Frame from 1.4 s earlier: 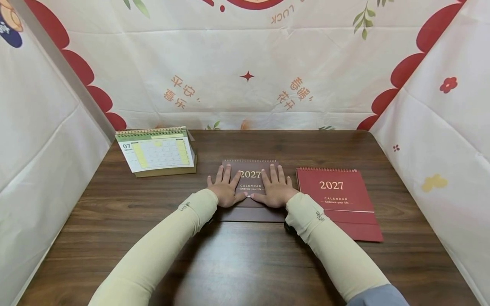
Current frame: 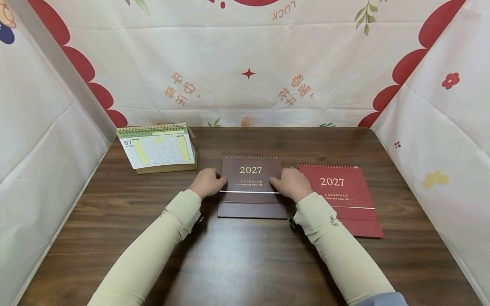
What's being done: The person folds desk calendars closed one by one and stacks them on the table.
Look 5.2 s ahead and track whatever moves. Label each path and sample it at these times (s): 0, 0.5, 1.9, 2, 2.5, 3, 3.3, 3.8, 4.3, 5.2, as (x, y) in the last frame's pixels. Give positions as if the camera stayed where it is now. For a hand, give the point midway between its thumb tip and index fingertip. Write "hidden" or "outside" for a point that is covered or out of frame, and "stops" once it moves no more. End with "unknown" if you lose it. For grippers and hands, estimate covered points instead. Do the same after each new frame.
brown 2027 desk calendar: (252, 187) (257, 179) (338, 196) stops
left hand: (232, 179) (233, 173) (324, 198) (325, 199) (273, 174) (207, 144) (168, 135) (120, 134) (134, 140) (139, 139)
right hand: (284, 181) (296, 167) (374, 187) (374, 186) (362, 162) (320, 148) (305, 147) (260, 139) (217, 142) (193, 155)

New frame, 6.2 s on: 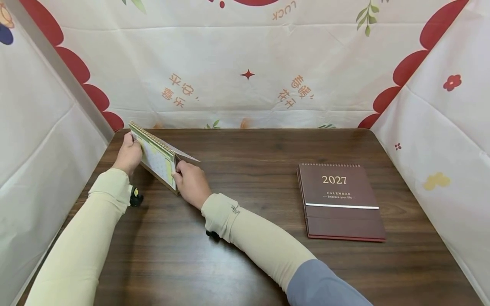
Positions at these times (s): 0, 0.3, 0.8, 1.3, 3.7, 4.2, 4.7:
right hand: (182, 175) (180, 177) (186, 176) (193, 164) (170, 144) stops

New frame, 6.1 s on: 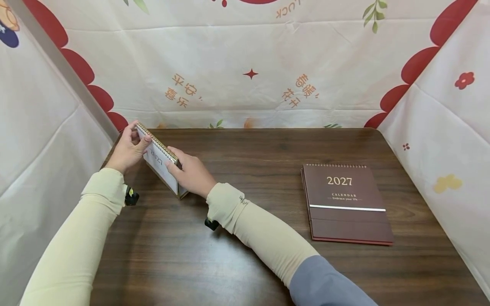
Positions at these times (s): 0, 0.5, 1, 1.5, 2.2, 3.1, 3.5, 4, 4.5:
white desk calendar with tan base: (159, 160) (160, 160) (159, 159) (160, 160) (194, 150) (238, 148) (244, 149) (250, 156) (249, 156)
left hand: (151, 127) (150, 128) (153, 141) (155, 143) (172, 146) (210, 148) (219, 148) (228, 147) (224, 150)
right hand: (174, 154) (177, 156) (178, 160) (187, 169) (233, 145) (275, 143) (282, 142) (290, 137) (290, 140)

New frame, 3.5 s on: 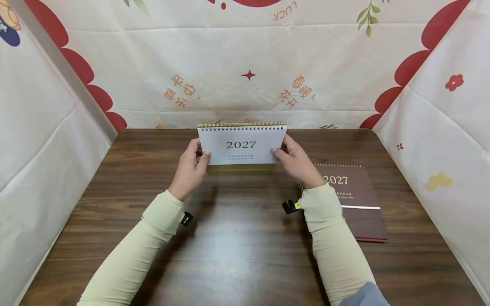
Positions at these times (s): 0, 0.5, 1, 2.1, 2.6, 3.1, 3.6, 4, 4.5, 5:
white desk calendar with tan base: (242, 148) (248, 155) (247, 154) (249, 163) (248, 179) (245, 190) stops
left hand: (217, 147) (226, 145) (223, 149) (228, 158) (226, 174) (224, 187) (224, 179) (242, 178) (244, 182) (244, 183)
right hand: (279, 141) (287, 136) (287, 140) (283, 154) (281, 169) (280, 183) (280, 176) (267, 171) (262, 177) (262, 177)

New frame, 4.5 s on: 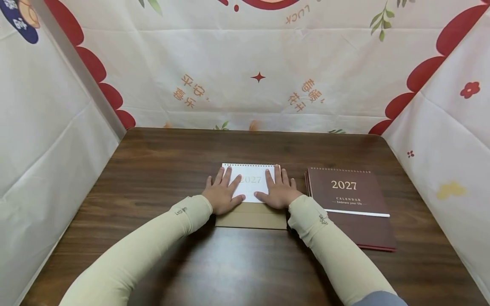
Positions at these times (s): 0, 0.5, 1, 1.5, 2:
white desk calendar with tan base: (251, 195) (251, 195) (251, 195) (251, 194) (262, 182)
left hand: (250, 184) (250, 185) (250, 185) (229, 187) (236, 177)
right hand: (269, 180) (268, 180) (269, 181) (286, 181) (299, 172)

